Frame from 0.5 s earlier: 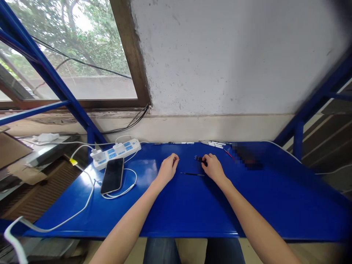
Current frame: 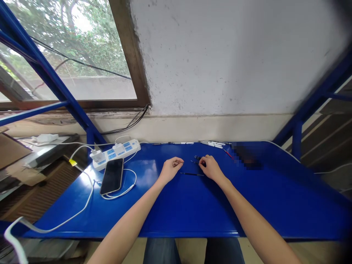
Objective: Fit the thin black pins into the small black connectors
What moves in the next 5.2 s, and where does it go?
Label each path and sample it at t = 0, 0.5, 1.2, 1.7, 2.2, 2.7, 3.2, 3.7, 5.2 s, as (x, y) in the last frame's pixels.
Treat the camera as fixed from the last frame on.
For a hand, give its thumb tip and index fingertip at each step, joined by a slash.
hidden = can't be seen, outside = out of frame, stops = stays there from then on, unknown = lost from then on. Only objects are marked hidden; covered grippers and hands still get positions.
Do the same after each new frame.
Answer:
thin black pin: (199, 164) (194, 160) (191, 159) (191, 163) (191, 164) (192, 169) (191, 171) stops
left hand: (183, 163)/(184, 163) (181, 156)/(179, 166) (184, 159)/(182, 158) (186, 162)/(185, 164) (179, 157)/(181, 161) (171, 164)/(174, 160) (171, 163)/(173, 164) (177, 161)/(178, 162) (178, 155)/(178, 163)
right hand: (201, 163)/(200, 165) (195, 159)/(195, 161) (197, 159)/(194, 159) (192, 165)/(190, 163) (193, 165)/(193, 166) (194, 168)/(192, 169) (191, 173)/(189, 172) (196, 164)/(194, 164) (199, 155)/(200, 160)

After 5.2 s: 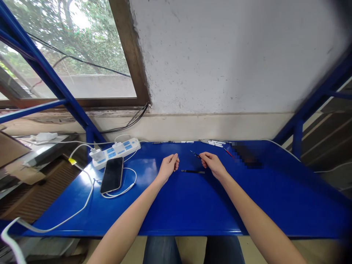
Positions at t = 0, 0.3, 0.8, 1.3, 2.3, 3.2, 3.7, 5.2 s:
thin black pin: (199, 156) (197, 155) (193, 155) (191, 158) (192, 166) (193, 167) stops
left hand: (178, 153)/(178, 162) (179, 154)/(179, 159) (182, 157)/(181, 156) (184, 158)/(184, 160) (170, 160)/(173, 157) (171, 161)/(173, 162) (175, 162)/(177, 164) (180, 159)/(182, 160)
right hand: (199, 154)/(200, 158) (200, 154)/(199, 155) (200, 153)/(196, 154) (197, 157)/(192, 157) (196, 167)/(192, 167) (198, 161)/(195, 163) (193, 172)/(191, 170) (200, 160)/(200, 162)

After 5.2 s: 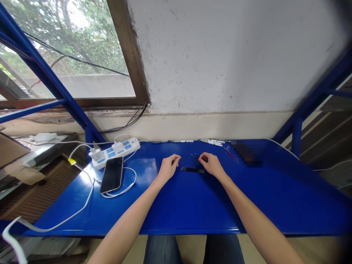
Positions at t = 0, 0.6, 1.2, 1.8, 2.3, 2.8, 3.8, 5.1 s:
thin black pin: (200, 158) (196, 155) (194, 154) (191, 155) (191, 163) (194, 163) (191, 167) (191, 167)
left hand: (180, 158)/(182, 159) (180, 155)/(180, 157) (181, 155)/(180, 158) (183, 157)/(181, 157) (182, 155)/(183, 160) (170, 160)/(172, 154) (175, 160)/(177, 162) (176, 152)/(176, 160)
right hand: (200, 159)/(199, 161) (198, 154)/(198, 156) (200, 151)/(197, 152) (198, 153)/(194, 154) (192, 164)/(190, 163) (197, 164)/(194, 164) (192, 171)/(188, 168) (202, 155)/(202, 157)

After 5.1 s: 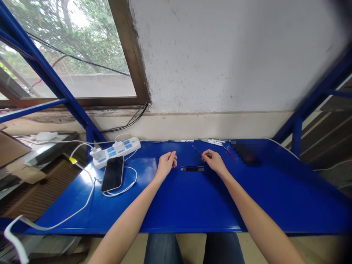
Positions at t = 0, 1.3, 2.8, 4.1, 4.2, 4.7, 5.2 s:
thin black pin: (200, 153) (191, 153) (191, 164) hidden hidden hidden hidden
left hand: (177, 151)/(176, 160) (181, 154)/(180, 153) (180, 155)/(182, 158) (189, 171)/(191, 159) (188, 171)/(191, 159) (182, 166)/(180, 156) (176, 164)/(174, 154)
right hand: (202, 155)/(203, 157) (201, 151)/(197, 151) (195, 165)/(191, 164) (189, 169)/(188, 158) (189, 169)/(188, 158) (191, 165)/(193, 155) (192, 165)/(193, 154)

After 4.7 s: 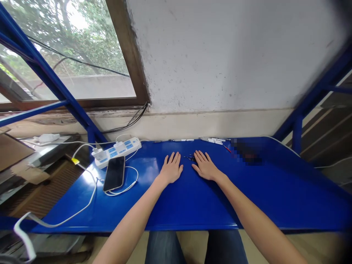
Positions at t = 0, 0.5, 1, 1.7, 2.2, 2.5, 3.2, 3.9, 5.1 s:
left hand: (182, 165)/(181, 155) (177, 163)/(175, 154) (176, 162)/(176, 153) (175, 162)/(176, 153) (175, 161)/(176, 155) (172, 161)/(175, 154) (171, 161)/(176, 154) (170, 161)/(173, 161) (182, 160)/(182, 160)
right hand: (192, 164)/(193, 153) (193, 164)/(193, 153) (194, 162)/(193, 153) (199, 160)/(193, 157) (199, 161)/(193, 156) (200, 159)/(195, 156) (200, 157)/(198, 154) (201, 160)/(199, 160) (197, 160)/(197, 161)

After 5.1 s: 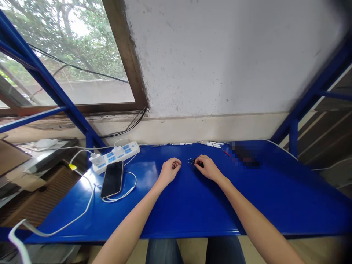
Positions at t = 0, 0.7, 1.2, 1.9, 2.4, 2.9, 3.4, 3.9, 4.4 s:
thin black pin: (197, 164) (196, 159) (192, 158) (192, 167) (190, 171) stops
left hand: (180, 165)/(181, 164) (180, 157)/(178, 163) (182, 159)/(180, 158) (185, 163)/(182, 168) (168, 161)/(172, 158) (169, 165)/(171, 164) (170, 165)/(172, 166) (176, 165)/(179, 167) (180, 163)/(180, 164)
right hand: (196, 164)/(196, 166) (197, 158)/(197, 159) (198, 156)/(193, 157) (191, 169)/(187, 168) (192, 171)/(188, 172) (191, 173)/(187, 172) (199, 162)/(197, 162) (200, 164)/(199, 164) (197, 162)/(197, 164)

